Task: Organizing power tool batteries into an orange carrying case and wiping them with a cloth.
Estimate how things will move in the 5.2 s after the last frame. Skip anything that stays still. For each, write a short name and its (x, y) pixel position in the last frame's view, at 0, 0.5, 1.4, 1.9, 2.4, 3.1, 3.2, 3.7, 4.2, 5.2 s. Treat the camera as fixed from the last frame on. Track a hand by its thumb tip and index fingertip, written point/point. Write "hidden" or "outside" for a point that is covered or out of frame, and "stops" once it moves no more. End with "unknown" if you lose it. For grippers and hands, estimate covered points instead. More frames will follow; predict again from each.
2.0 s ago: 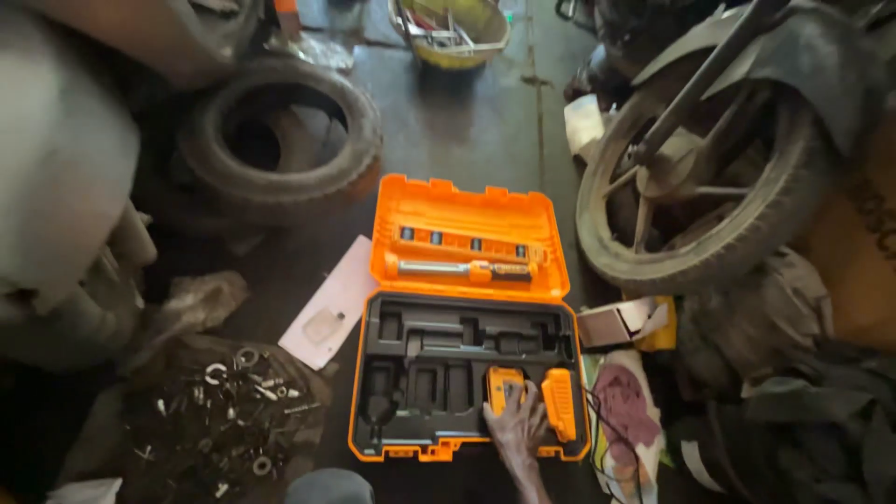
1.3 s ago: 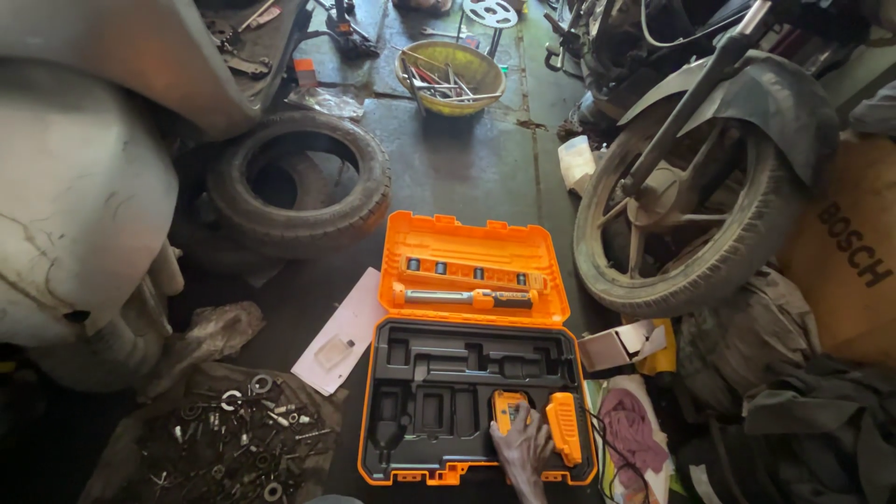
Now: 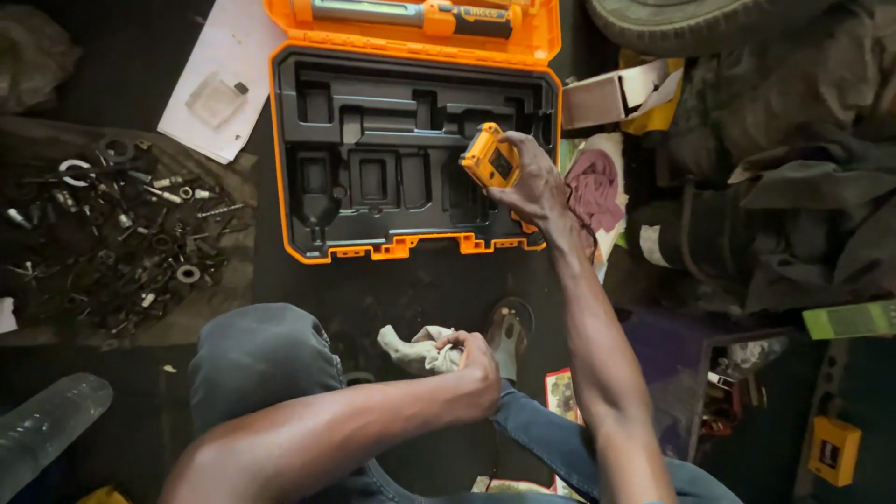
orange and grey power tool battery: (490, 157) (470, 185) (469, 186) (503, 156) (501, 163) (477, 148) (476, 155) (478, 190) stops
crumpled off-white cloth: (420, 350) (421, 343) (422, 334) (324, 197) (343, 196) stops
left hand: (447, 396)/(459, 371) (442, 392)/(460, 360) (448, 359)/(454, 337) (388, 211)/(388, 202) (501, 139)/(478, 116) (475, 114)/(459, 108) (472, 123)/(458, 120) (457, 202)/(446, 173) (433, 222)/(440, 175) (427, 218)/(448, 174)
right hand: (487, 188)/(503, 137) (486, 207)/(470, 168) (482, 208)/(473, 171) (507, 183)/(528, 135) (533, 172)/(507, 149) (503, 162)/(490, 134) (463, 183)/(496, 139) (451, 212)/(507, 184) (444, 205)/(494, 179) (449, 209)/(498, 181)

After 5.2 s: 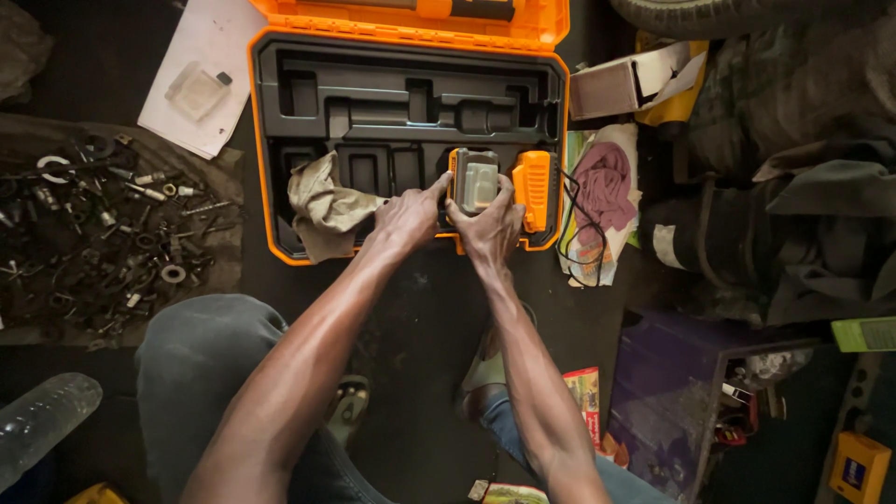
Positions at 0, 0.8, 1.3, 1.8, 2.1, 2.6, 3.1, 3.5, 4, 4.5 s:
orange and grey power tool battery: (475, 182) (459, 169) (464, 172) (476, 152) (481, 130) (477, 137) (476, 146) (475, 150) (464, 155) (466, 155)
left hand: (424, 215)/(447, 169) (445, 181)/(427, 136) (451, 175)/(439, 130) (461, 161)/(450, 108) (462, 145)/(448, 82) (462, 149)/(443, 91) (463, 158)/(448, 103) (460, 162)/(440, 105) (453, 154)/(451, 141) (457, 157)/(452, 132)
right hand: (449, 206)/(501, 176) (455, 206)/(491, 159) (510, 188)/(500, 159) (517, 176)/(511, 148) (522, 158)/(519, 121) (514, 161)/(510, 130) (506, 171)/(508, 143) (503, 172)/(506, 144) stops

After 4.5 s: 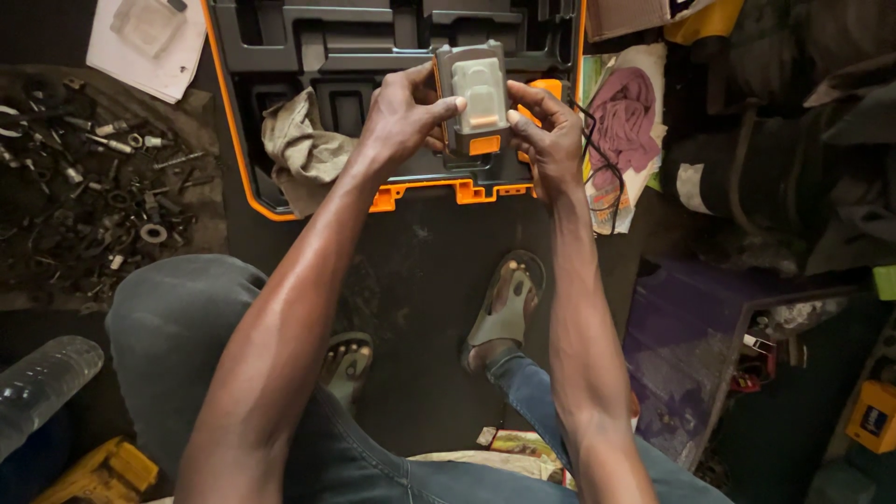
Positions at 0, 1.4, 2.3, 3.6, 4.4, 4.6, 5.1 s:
orange and grey power tool battery: (472, 98) (495, 122) (489, 156) (489, 140) (487, 70) (482, 49) (496, 57)
left hand: (460, 101)/(455, 71) (496, 17)/(470, 9) (492, 22)/outside (488, 19)/outside (446, 30)/(418, 23) (441, 0)/outside (449, 28)/(419, 19)
right hand: (511, 115)/(511, 85) (477, 136)/(519, 102) (468, 146)/(518, 93) (469, 134)/(512, 110) (474, 85)/(519, 69) (471, 61)/(516, 47) (493, 65)/(524, 54)

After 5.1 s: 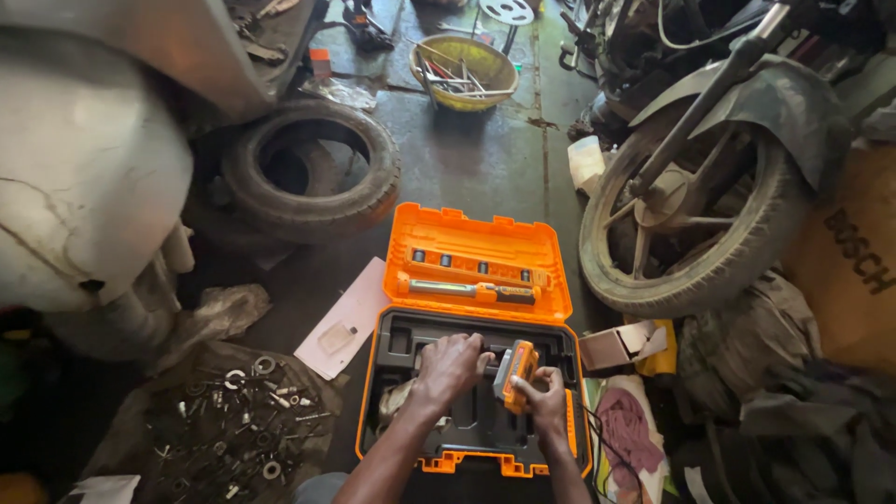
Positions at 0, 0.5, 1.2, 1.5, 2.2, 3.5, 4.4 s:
orange and grey power tool battery: (515, 375) (552, 386) (522, 398) (512, 399) (504, 399) (498, 398) (492, 393)
left hand: (492, 357)/(475, 351) (483, 357)/(465, 350) (481, 339)/(462, 335) (483, 339)/(464, 332) (483, 343)/(463, 337) stops
right hand: (514, 379)/(533, 375) (572, 391)/(550, 375) (529, 403)/(544, 393) (515, 407)/(537, 394) (505, 410)/(528, 395) (493, 407)/(518, 391) (537, 389)/(544, 383)

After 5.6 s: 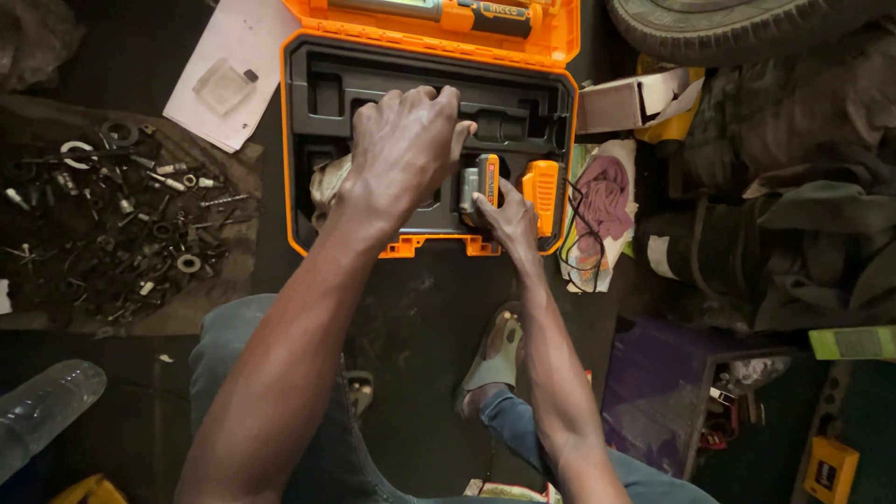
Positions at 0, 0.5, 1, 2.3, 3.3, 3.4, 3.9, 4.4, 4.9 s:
orange and grey power tool battery: (480, 189) (480, 189) (482, 187) (481, 187) (478, 189) (478, 189) (487, 186) (502, 170) (535, 163)
left hand: (470, 127)/(441, 113) (469, 130)/(439, 118) (469, 128)/(439, 117) (469, 131)/(439, 120) (469, 129)/(440, 114) (469, 128)/(439, 114) (470, 131)/(439, 118) (514, 134)/(514, 131) (507, 127)/(518, 136)
right hand: (474, 196)/(492, 178) (477, 195)/(496, 178) (467, 201)/(499, 173) (467, 197)/(500, 169) (552, 148)/(557, 134) (534, 154)/(541, 142) (475, 200)/(506, 171) (529, 177)/(506, 161) (511, 174)/(565, 122)

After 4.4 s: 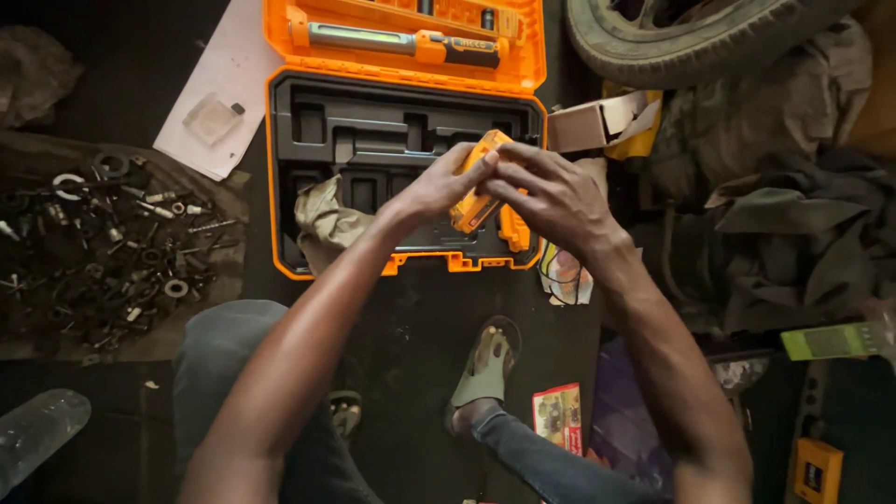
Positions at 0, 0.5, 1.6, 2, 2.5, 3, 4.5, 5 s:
orange and grey power tool battery: (482, 182) (510, 175) (469, 208) (467, 209) (469, 210) (476, 190) (477, 202) (464, 211)
left hand: (494, 156)/(495, 155) (488, 150)/(499, 159) (481, 115)/(465, 118) (480, 120)/(463, 122) (482, 148)/(455, 140) (466, 158)/(470, 151) (473, 211)/(449, 199) (465, 215)/(440, 191)
right hand: (510, 194)/(488, 179) (493, 191)/(540, 144) (458, 216)/(488, 186) (451, 214)/(486, 188) (454, 209)/(491, 184) (499, 199)/(488, 176) (501, 205)/(480, 197) (476, 212)/(465, 200)

